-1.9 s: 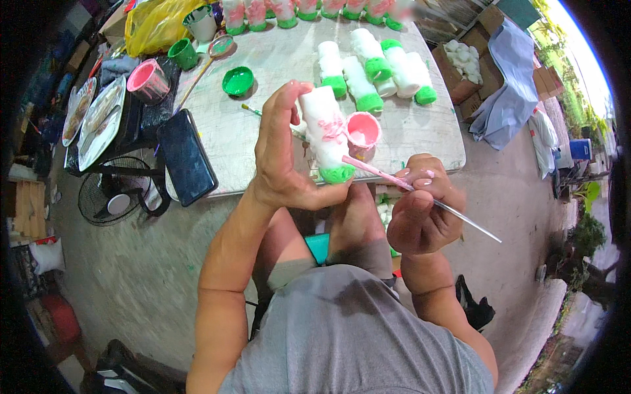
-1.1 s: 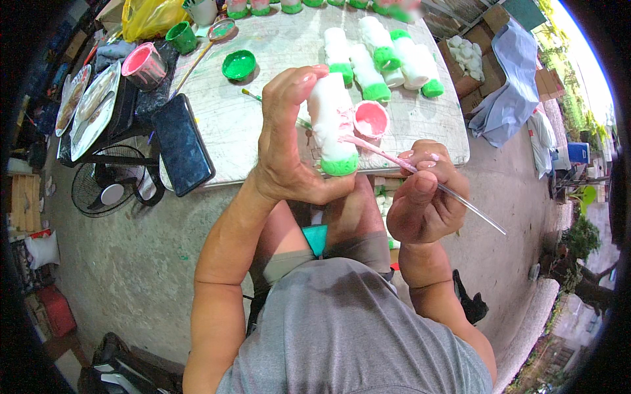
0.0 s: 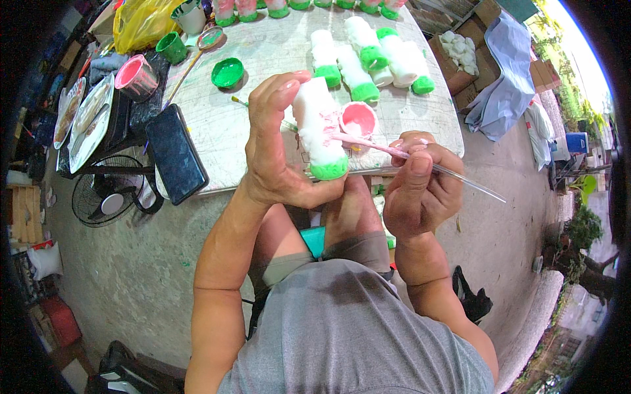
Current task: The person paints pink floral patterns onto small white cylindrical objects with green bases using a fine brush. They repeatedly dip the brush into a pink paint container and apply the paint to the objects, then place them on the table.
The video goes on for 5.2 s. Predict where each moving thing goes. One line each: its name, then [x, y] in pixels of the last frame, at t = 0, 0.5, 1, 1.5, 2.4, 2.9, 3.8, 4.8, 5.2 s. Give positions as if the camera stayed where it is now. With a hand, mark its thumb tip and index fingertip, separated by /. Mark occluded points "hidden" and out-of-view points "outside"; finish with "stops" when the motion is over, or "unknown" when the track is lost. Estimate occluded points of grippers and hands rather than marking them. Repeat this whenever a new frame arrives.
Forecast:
pink-stained paintbrush with clear handle: [421, 162] [425, 161] [436, 154] [428, 156] [427, 153] [423, 152] [420, 163] [416, 160] [449, 152]
left hand: [338, 163]/[297, 79] [340, 163]/[296, 76] [331, 159]/[271, 63] [339, 171]/[293, 68] [339, 168]/[301, 72] [339, 166]/[301, 73] [331, 181]/[295, 69] [337, 184]/[297, 70] [318, 193]/[274, 77]
right hand: [419, 161]/[421, 148] [423, 158]/[422, 147] [452, 156]/[442, 146] [436, 157]/[430, 146] [429, 148]/[424, 145] [426, 148]/[421, 143] [434, 165]/[426, 156] [438, 162]/[429, 153] [449, 194]/[452, 155]

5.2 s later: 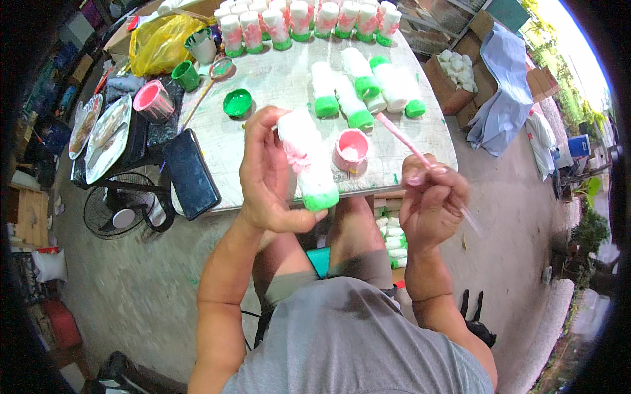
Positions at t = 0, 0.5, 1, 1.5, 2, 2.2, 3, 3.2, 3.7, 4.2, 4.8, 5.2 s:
white cylinder with green base and pink flowers: [309, 160] [323, 186] [334, 181] [334, 180] [325, 165] [318, 163] stops
pink-stained paintbrush with clear handle: [431, 168] [362, 132] [357, 133] [360, 127] [439, 185] [426, 215] [373, 232] [374, 236] [403, 211] [397, 194] [394, 202] [395, 204]
left hand: [318, 210]/[278, 110] [324, 252]/[305, 126] [328, 217]/[286, 107] [330, 222]/[292, 110] [333, 200]/[287, 109] [332, 194]/[279, 116] [332, 194]/[286, 115] stops
right hand: [432, 206]/[433, 171] [329, 244]/[356, 121] [347, 219]/[347, 129] [348, 220]/[348, 121] [447, 220]/[437, 183] [424, 231]/[418, 205] [354, 233]/[359, 220] [354, 234]/[361, 221] [394, 216]/[394, 202] [398, 196]/[390, 185] [391, 203]/[387, 194] [392, 205]/[387, 195]

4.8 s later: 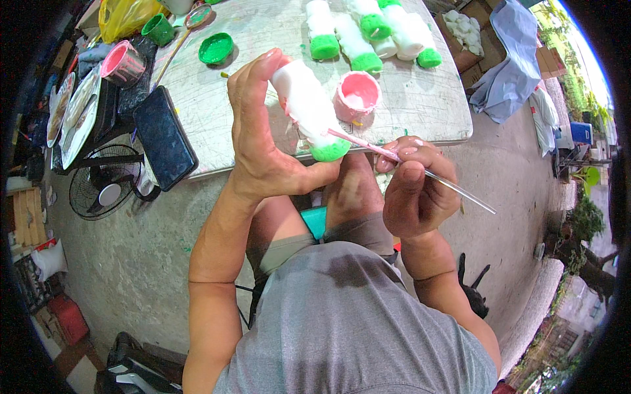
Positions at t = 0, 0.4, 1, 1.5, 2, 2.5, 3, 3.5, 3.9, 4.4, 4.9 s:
pink-stained paintbrush with clear handle: [412, 164] [414, 168] [413, 169] [417, 173] [425, 139] [419, 137] [421, 141] [417, 141] [417, 145] [418, 149] [433, 146]
left hand: [334, 149]/[274, 49] [335, 149]/[275, 48] [334, 148]/[276, 48] [333, 147]/[272, 49] [325, 158]/[268, 50] [329, 154]/[270, 51] [325, 153]/[275, 52] [327, 156]/[274, 52] [328, 152]/[271, 52] [330, 155]/[276, 54] [326, 150]/[274, 48]
right hand: [409, 166]/[403, 154] [410, 168]/[403, 155] [406, 169]/[405, 156] [414, 174]/[411, 159] [446, 143]/[426, 132] [427, 136]/[414, 129] [428, 140]/[417, 130] [427, 137]/[410, 131] [418, 143]/[408, 134] [418, 142]/[409, 134] [448, 150]/[431, 134]

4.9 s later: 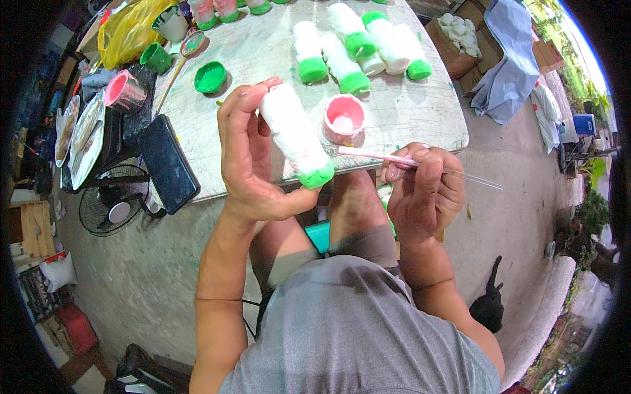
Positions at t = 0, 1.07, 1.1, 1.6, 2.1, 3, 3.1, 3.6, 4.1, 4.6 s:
white cylinder with green base and pink flowers: [297, 135] [292, 138] [292, 138] [293, 139] [280, 134] [267, 143] [261, 131] [293, 143] [299, 146] [297, 146]
pink-stained paintbrush with clear handle: [420, 164] [401, 153] [402, 153] [405, 165] [451, 115] [424, 133] [435, 133] [437, 113] [388, 206] [380, 212]
left hand: [317, 173]/[257, 82] [307, 187]/[246, 80] [307, 187]/[247, 79] [309, 187]/[251, 81] [299, 184]/[248, 81] [226, 171]/[274, 93] [210, 156]/[268, 93] [318, 186]/[220, 90] [334, 187]/[262, 101] [333, 192]/[260, 99]
right hand: [435, 167]/[418, 152] [409, 144]/[395, 140] [410, 143]/[396, 140] [409, 158]/[400, 154] [436, 108]/[434, 103] [406, 138]/[405, 123] [414, 138]/[413, 122] [444, 109]/[438, 106] [366, 202]/[375, 199] [356, 207]/[366, 201]

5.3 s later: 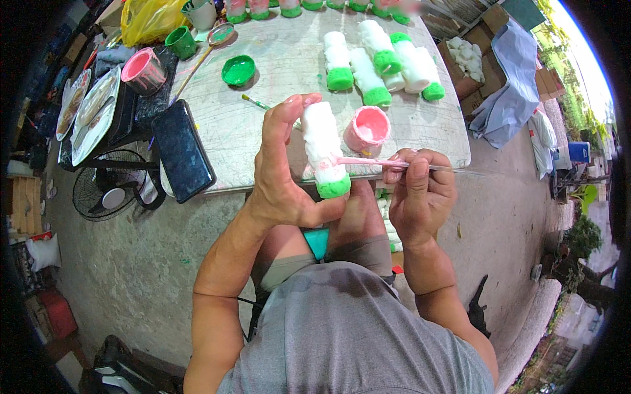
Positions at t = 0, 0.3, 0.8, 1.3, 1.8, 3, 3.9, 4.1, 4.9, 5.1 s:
white cylinder with green base and pink flowers: [324, 149] [324, 148] [324, 152] [325, 153] [326, 154] [329, 155] [329, 157] stops
pink-stained paintbrush with clear handle: [410, 164] [409, 167] [412, 152] [416, 145] [413, 158] [416, 169] [417, 133] [418, 137] [419, 167] [413, 173]
left hand: [348, 193]/[294, 94] [349, 196]/[291, 94] [346, 199]/[294, 97] [340, 199]/[292, 99] [338, 195]/[286, 99] [337, 195]/[309, 108] [339, 198]/[324, 119] [338, 198]/[323, 119] [339, 199]/[328, 116] [341, 198]/[330, 116]
right hand: [417, 165]/[410, 157] [417, 166]/[410, 159] [415, 146]/[406, 144] [417, 142]/[410, 137] [415, 153]/[410, 149] [417, 175]/[413, 161] [416, 124]/[404, 129] [415, 132]/[405, 134] [417, 165]/[413, 155] [409, 173]/[409, 161]

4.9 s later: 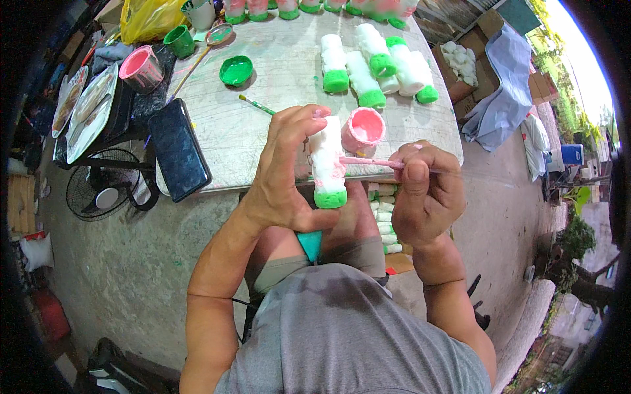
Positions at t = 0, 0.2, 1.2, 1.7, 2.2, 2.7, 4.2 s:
white cylinder with green base and pink flowers: [327, 162] [327, 161] [326, 160] [325, 159] [324, 160] [326, 160] [339, 181]
pink-stained paintbrush with clear handle: [414, 166] [408, 172] [411, 162] [420, 161] [416, 163] [415, 166] [385, 143]
left hand: [334, 199]/[326, 116] [336, 198]/[327, 116] [334, 194]/[316, 117] [336, 198]/[307, 120] [333, 199]/[308, 123] [331, 200]/[303, 123] [352, 250]/[282, 89]
right hand: [412, 165]/[408, 156] [404, 172]/[404, 161] [411, 157]/[406, 155] [418, 158]/[412, 156] [415, 159]/[409, 158] [414, 163]/[406, 159] [350, 231]/[362, 142]

